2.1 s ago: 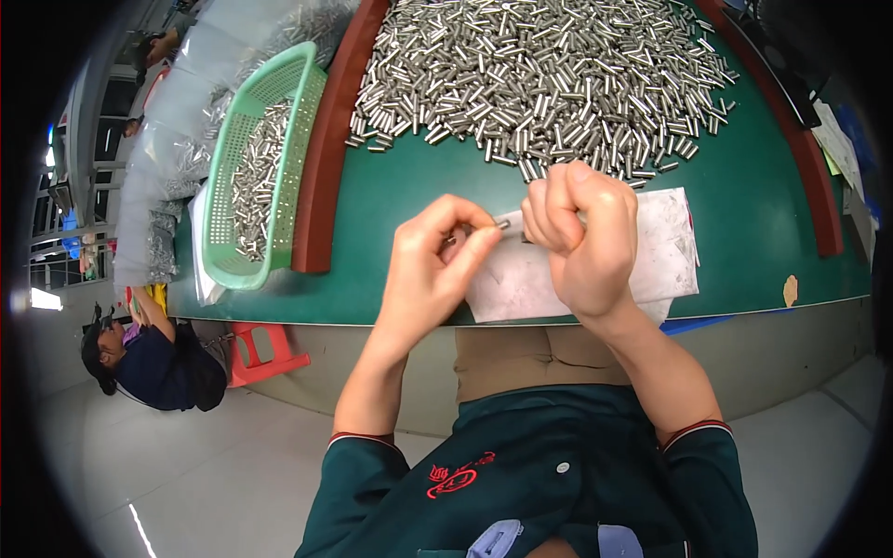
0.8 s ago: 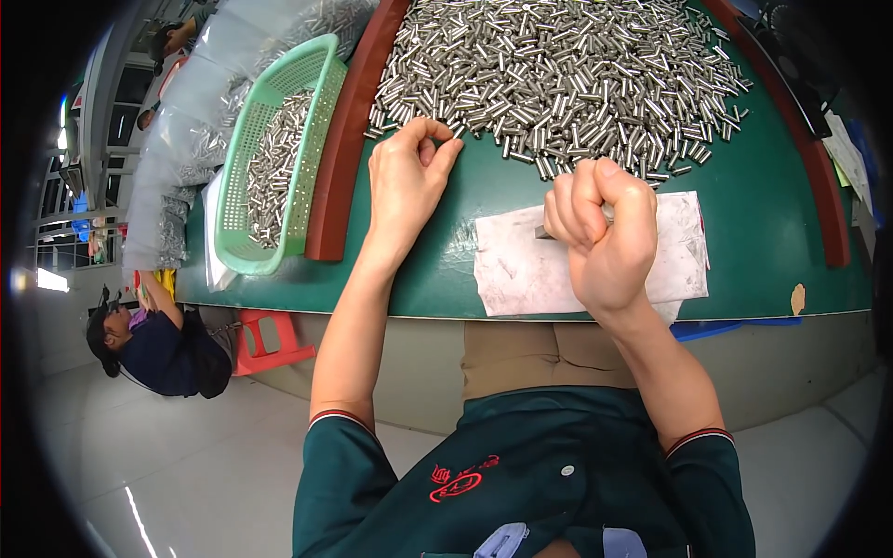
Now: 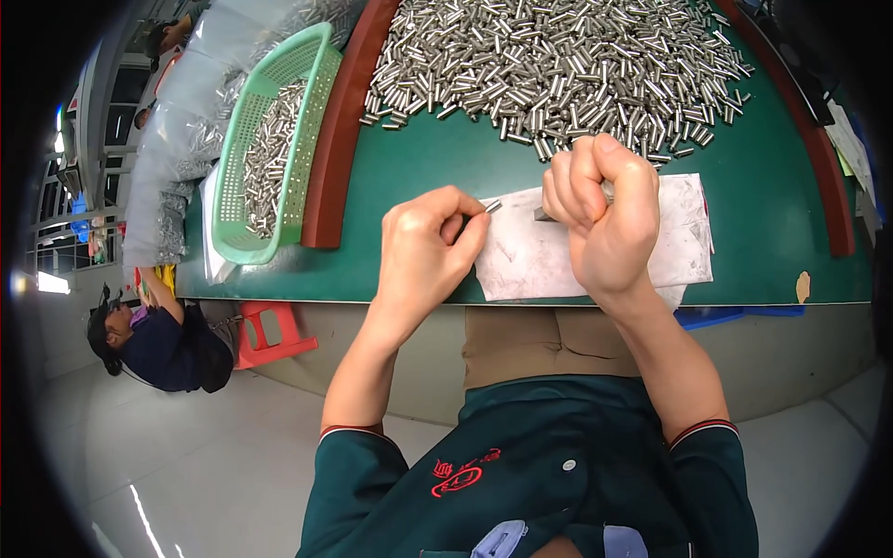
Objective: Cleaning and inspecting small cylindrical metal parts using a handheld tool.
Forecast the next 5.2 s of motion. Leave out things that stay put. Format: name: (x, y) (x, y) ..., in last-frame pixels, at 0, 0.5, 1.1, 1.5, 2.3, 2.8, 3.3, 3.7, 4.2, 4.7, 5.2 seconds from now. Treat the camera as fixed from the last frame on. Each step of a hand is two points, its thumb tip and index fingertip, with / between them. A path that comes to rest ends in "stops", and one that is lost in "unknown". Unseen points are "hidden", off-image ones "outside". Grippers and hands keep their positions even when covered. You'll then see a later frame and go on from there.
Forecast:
small metal cylinder: (491, 208) (495, 209) (484, 197) (471, 181) (450, 171) (429, 176) hidden hidden hidden hidden hidden
small metal cylinder: hidden hidden hidden hidden (444, 111) (444, 111) (454, 117) (468, 142) (483, 199) stops
left hand: (472, 218)/(469, 217) (479, 222)/(469, 225) (467, 207)/(454, 209) (465, 187)/(458, 192) (436, 176)/(444, 167) (412, 144)/(433, 159) (445, 129)/(436, 127) (459, 154)/(453, 151) (465, 211)/(458, 209) (473, 209)/(463, 209) (472, 206)/(461, 202)

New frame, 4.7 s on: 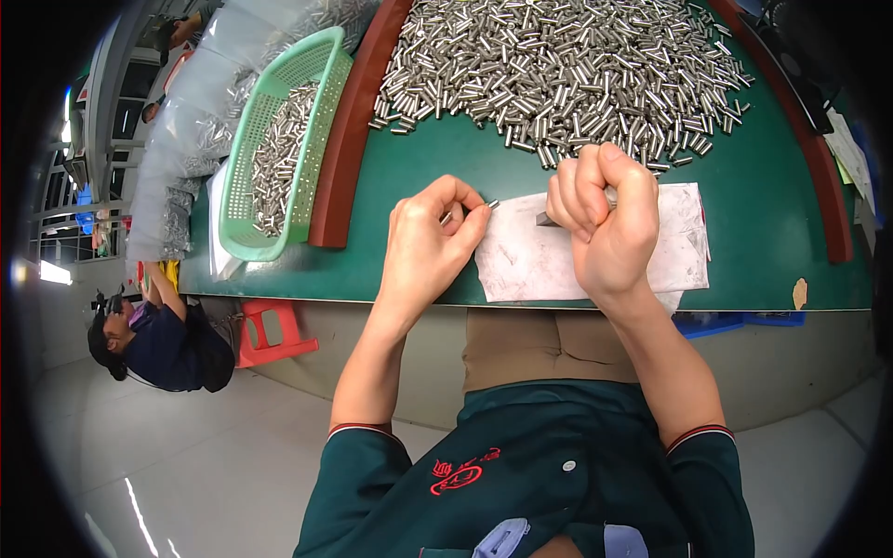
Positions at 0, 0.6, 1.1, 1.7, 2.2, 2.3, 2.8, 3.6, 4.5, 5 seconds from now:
handheld metal deburring tool: (575, 211) (576, 209) (578, 214) (578, 212) (574, 213) (577, 214) (560, 224) (563, 219) stops
small metal cylinder: (491, 205) (487, 202) (474, 196) (519, 230) (519, 231) (521, 230) (519, 229) (451, 199) hidden hidden
small bunch of metal cylinders: hidden hidden hidden hidden hidden hidden hidden hidden (463, 123) (512, 226)
left hand: (477, 213)/(468, 213) (477, 210)/(466, 206) (472, 207)/(466, 208) (504, 237)/(499, 233) (504, 239)/(500, 232) (505, 239)/(500, 234) (508, 236)/(500, 234) (430, 158)/(455, 181) (460, 132)/(450, 133) (503, 231)/(501, 222)
right hand: (593, 161)/(601, 213) (602, 147)/(600, 212) (603, 151)/(601, 217) (603, 151)/(610, 210) (602, 148)/(605, 214) (600, 151)/(604, 215) (557, 179)/(567, 227) (574, 172)/(585, 226) (582, 164)/(591, 225) (592, 148)/(594, 215)

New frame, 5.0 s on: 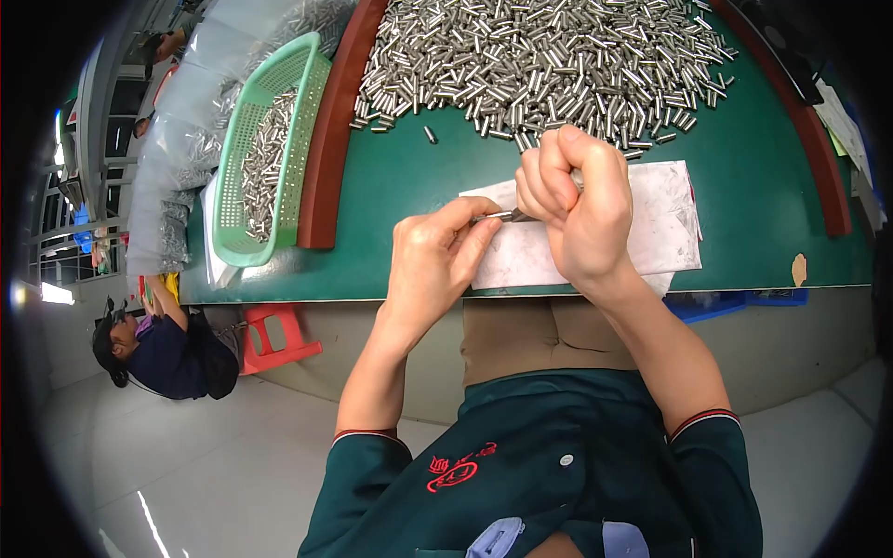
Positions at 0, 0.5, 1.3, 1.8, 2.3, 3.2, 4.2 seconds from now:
handheld metal deburring tool: (546, 201) (549, 205) (538, 197) (517, 202) (547, 203) (539, 207) (541, 215)
left hand: (487, 221)/(484, 213) (476, 234)/(470, 223) (479, 233)/(474, 224) (481, 235)/(476, 226) (481, 230)/(473, 223) (477, 232)/(469, 225) (476, 225)/(467, 228)
right hand: (565, 131)/(571, 198) (562, 143)/(573, 200) (554, 126)/(563, 195) (504, 149)/(527, 210) (557, 138)/(576, 198) (545, 132)/(561, 200) (557, 163)/(572, 223)

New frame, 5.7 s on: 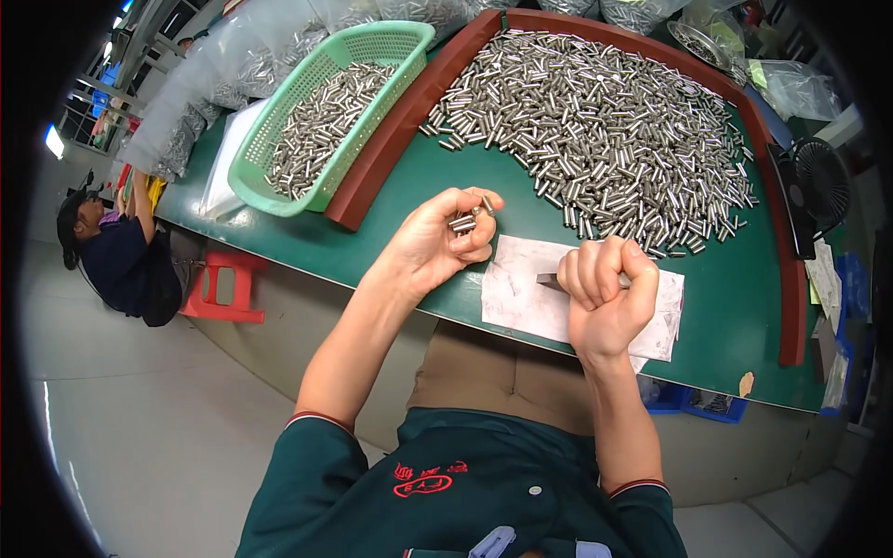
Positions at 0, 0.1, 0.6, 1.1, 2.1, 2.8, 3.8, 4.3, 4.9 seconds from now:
pair of small metal cylinders: hidden hidden hidden (525, 151) (527, 180) (531, 204) (526, 274) (529, 275) (515, 262)
left hand: (473, 196)/(491, 208) (471, 197)/(488, 207) (504, 151)/(507, 157) (513, 156)/(511, 144) (520, 184)/(527, 185) (524, 205)/(524, 208) (511, 278)/(513, 270) (511, 279)/(513, 271) (507, 267)/(511, 258)

